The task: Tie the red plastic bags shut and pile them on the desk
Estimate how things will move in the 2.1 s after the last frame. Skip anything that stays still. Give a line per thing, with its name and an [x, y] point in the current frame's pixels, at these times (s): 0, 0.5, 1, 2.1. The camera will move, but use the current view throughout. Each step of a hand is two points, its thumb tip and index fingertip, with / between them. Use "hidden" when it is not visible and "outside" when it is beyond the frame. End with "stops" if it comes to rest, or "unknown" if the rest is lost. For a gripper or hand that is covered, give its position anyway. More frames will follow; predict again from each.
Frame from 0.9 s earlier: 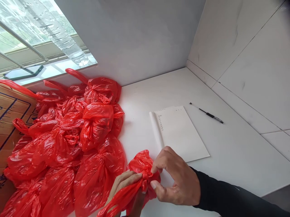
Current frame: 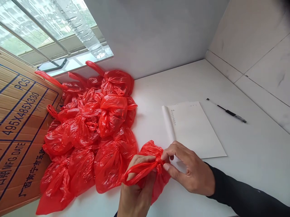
red plastic bag: [152, 166] [152, 166] [152, 169] [156, 172]
left hand: [153, 168]/[156, 158] [149, 164]/[151, 161] [150, 172]/[155, 170] [134, 183]/[136, 181]
right hand: [169, 167]/[165, 164] [179, 161]/[182, 162] [167, 167]/[160, 164] [181, 153]/[179, 153]

